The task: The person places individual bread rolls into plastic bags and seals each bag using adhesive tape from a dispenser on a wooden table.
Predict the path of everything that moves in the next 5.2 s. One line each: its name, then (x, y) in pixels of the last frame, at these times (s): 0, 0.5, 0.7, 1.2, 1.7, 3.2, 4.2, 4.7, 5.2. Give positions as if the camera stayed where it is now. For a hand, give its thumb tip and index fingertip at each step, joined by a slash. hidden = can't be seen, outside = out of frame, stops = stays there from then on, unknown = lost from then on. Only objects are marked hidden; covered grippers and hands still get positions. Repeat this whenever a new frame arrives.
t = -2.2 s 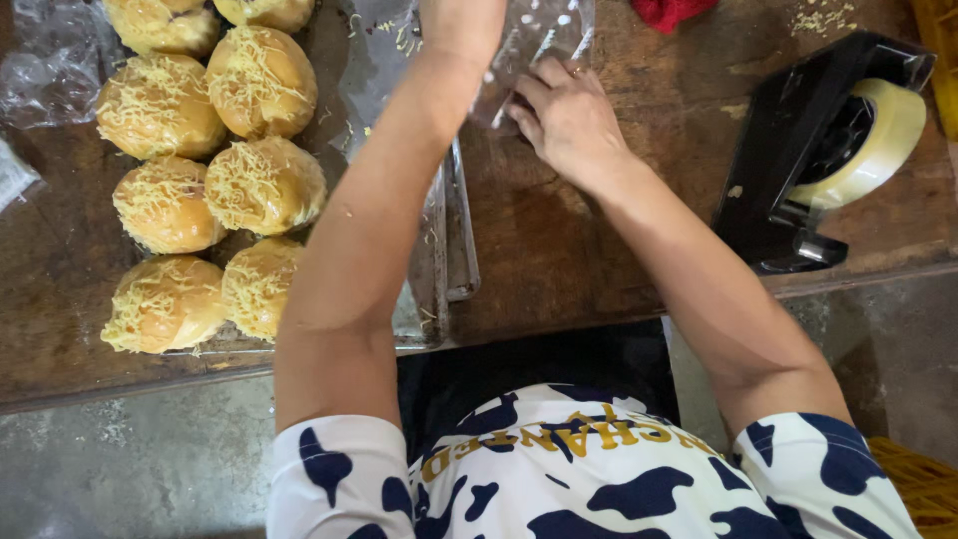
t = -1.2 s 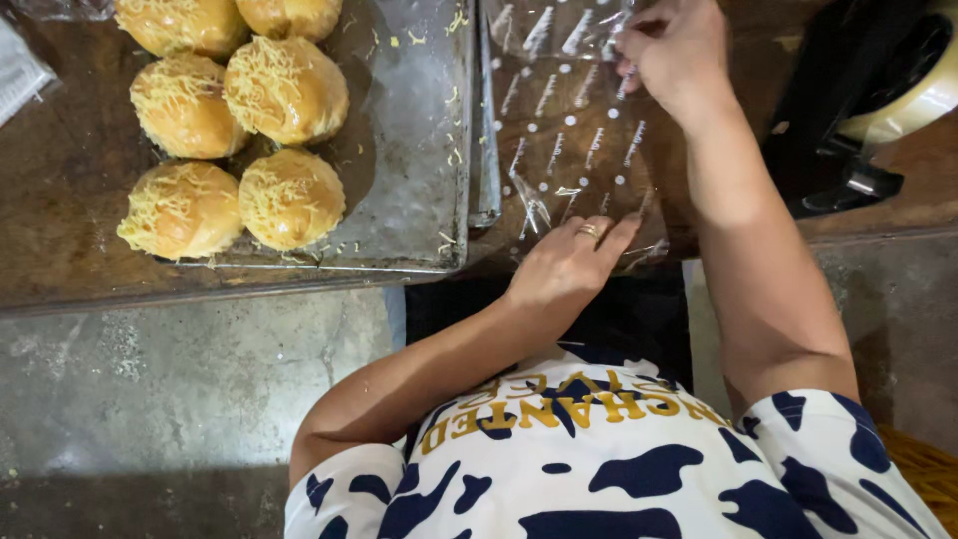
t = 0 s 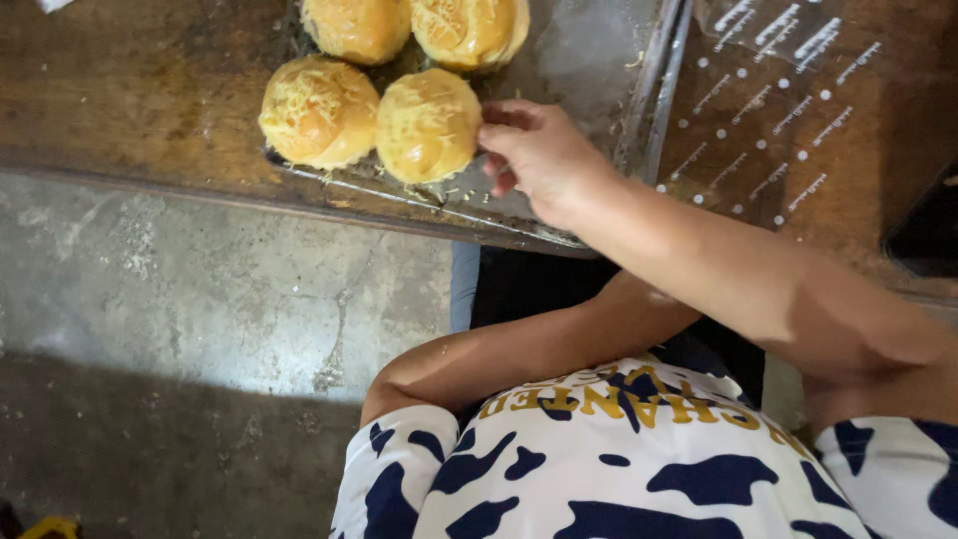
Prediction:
cheese-topped bread roll: (428, 126) (492, 124) (776, 73) (844, 128) (902, 130) (828, 168) (849, 164) (864, 148) (896, 154)
clear printed plastic wrapper: (756, 157) (728, 162) (726, 171) (742, 159) (752, 159) (732, 171) (736, 186) (738, 179) (753, 187)
left hand: (693, 297)/(717, 276) (702, 307)/(729, 284) (658, 305)/(686, 278) (672, 276)/(694, 262) (761, 119)/(734, 103) (720, 197)/(766, 143) (708, 168)/(785, 125) (703, 224)/(733, 186) (701, 235)/(739, 205)
right hand: (479, 136)/(471, 123) (507, 140)/(494, 118) (703, 147)/(699, 87) (757, 220)/(750, 192) (785, 176)/(807, 131) (770, 115)/(789, 99) (765, 186)/(767, 161) (830, 237)/(872, 208) outside

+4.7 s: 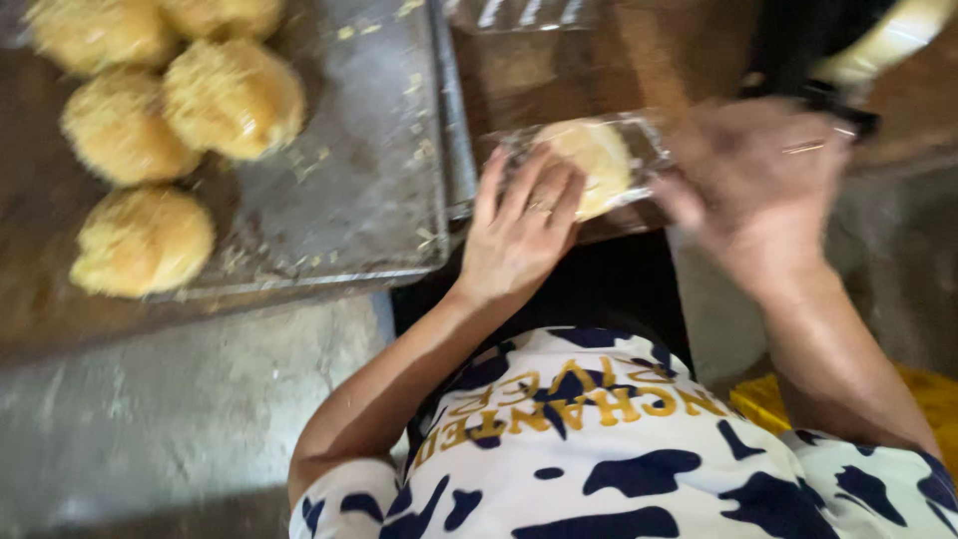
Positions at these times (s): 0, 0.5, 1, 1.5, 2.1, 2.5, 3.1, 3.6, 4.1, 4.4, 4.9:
cheese-topped bread roll: (581, 168) (586, 174) (590, 173) (587, 167) (585, 165) (576, 171) (586, 171) (577, 180) (576, 186) (573, 190) (587, 184)
clear printed plastic wrapper: (581, 165) (597, 168) (594, 168) (588, 161) (590, 158) (579, 164) (589, 160) (582, 169) (577, 180) (573, 190) (590, 185)
strip of clear tape: hidden (838, 123) (658, 239) (593, 179) hidden hidden hidden hidden hidden hidden hidden
left hand: (572, 215)/(578, 174) (573, 228)/(591, 189) (578, 227)/(592, 194) (580, 231)/(590, 202) (605, 231)/(595, 183) (561, 160)/(533, 135) (552, 210)/(567, 159) (572, 218)/(576, 185) (579, 200)/(567, 141) (575, 188)/(573, 171) (586, 225)/(587, 205)
right hand: (686, 184)/(705, 147) (878, 100)/(871, 111) (682, 217)/(670, 235) (594, 175)/(612, 175) (625, 226)/(656, 223) (617, 195)/(608, 193) (610, 204)/(631, 162) (590, 225)/(609, 183) (603, 186)/(608, 139) (584, 213)/(591, 178) (700, 185)/(709, 172)

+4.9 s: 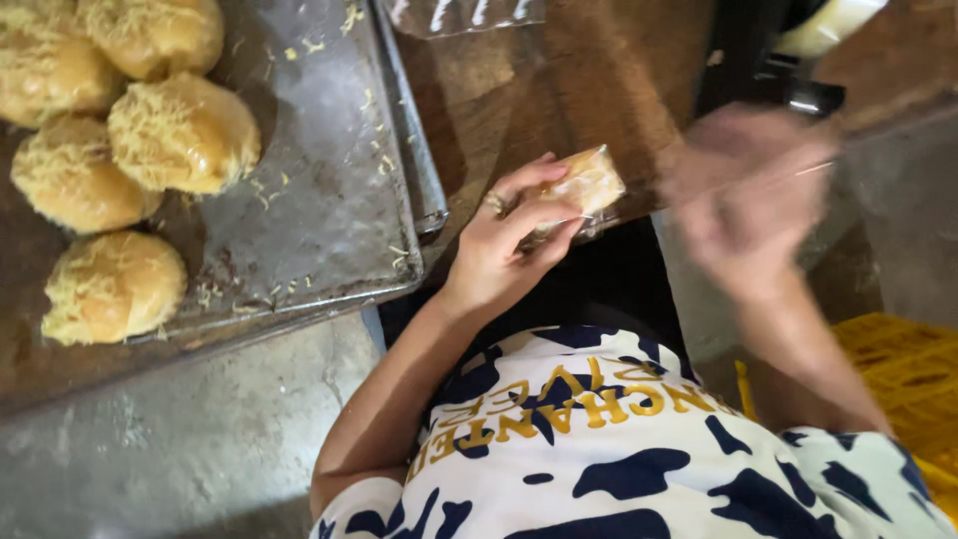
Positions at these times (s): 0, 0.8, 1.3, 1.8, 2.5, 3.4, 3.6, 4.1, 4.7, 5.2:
cheese-topped bread roll: (575, 189) (594, 195) (599, 194) (585, 179) (590, 207) (573, 168) (573, 170) (584, 191) (577, 197) (572, 218)
clear printed plastic wrapper: (578, 189) (596, 197) (600, 196) (586, 179) (594, 205) (583, 147) (582, 149) (584, 174) (579, 186) (572, 217)
strip of clear tape: hidden (713, 176) (625, 222) hidden hidden hidden hidden hidden hidden hidden
left hand: (579, 230)/(577, 211) (593, 243)/(598, 228) (604, 248)/(610, 233) (594, 218)/(577, 189) (591, 242)/(562, 145) (574, 212)/(528, 167) (572, 215)/(537, 159) (569, 234)/(580, 187) (583, 227)/(564, 186) (578, 220)/(576, 196)
right hand: (691, 174)/(700, 160) (751, 157)/(734, 173) (630, 214)/(644, 228) (603, 195)/(637, 186) (592, 238)/(588, 163) (636, 196)/(648, 162) (616, 205)/(638, 150) (591, 225)/(610, 169) (597, 215)/(602, 193) (588, 217)/(587, 186)

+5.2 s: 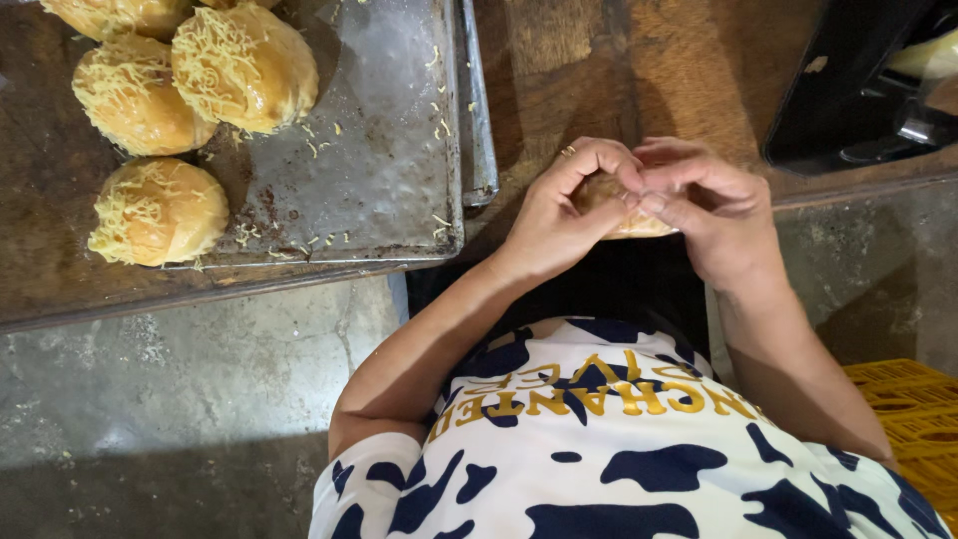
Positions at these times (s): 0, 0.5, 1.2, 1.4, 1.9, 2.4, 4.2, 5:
cheese-topped bread roll: (629, 205) (638, 200) (655, 163) (651, 165) (648, 168) (646, 166) hidden hidden
clear printed plastic wrapper: (629, 204) (644, 196) (658, 165) (654, 167) (650, 169) (649, 168) hidden hidden
strip of clear tape: hidden hidden (919, 113) (817, 207) (703, 234) (667, 211) hidden hidden
left hand: (633, 209)/(637, 183) (643, 242)/(641, 212) (650, 214)/(653, 205) (650, 220)/(655, 211) (658, 226)/(654, 224) (648, 215)/(651, 201) (564, 4)/outside outside
right hand: (646, 206)/(652, 174) (646, 221)/(654, 208) outside/(957, 124) (915, 167)/(901, 171) (711, 208)/(709, 227) (673, 201)/(687, 193) outside outside

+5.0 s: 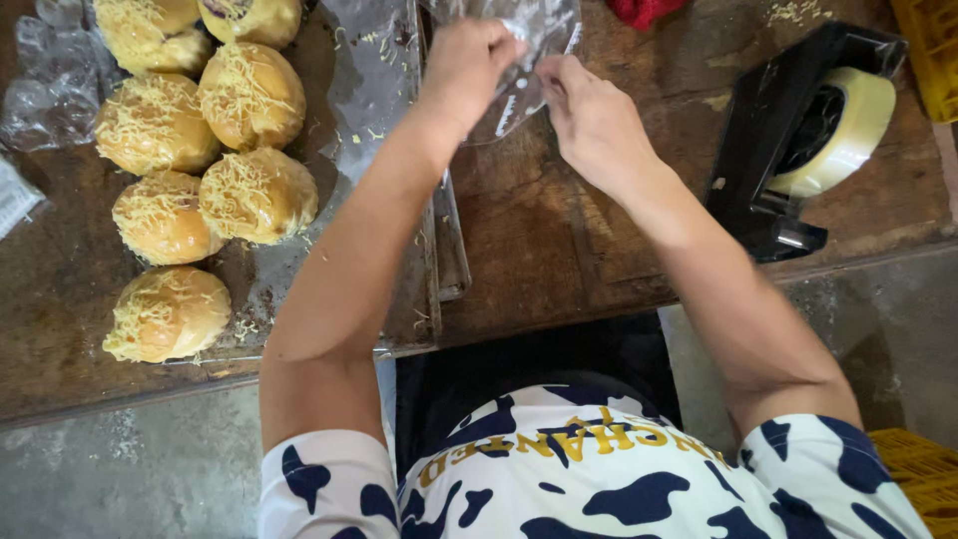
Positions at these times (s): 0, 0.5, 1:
clear printed plastic wrapper: (512, 63) (523, 109) (534, 159)

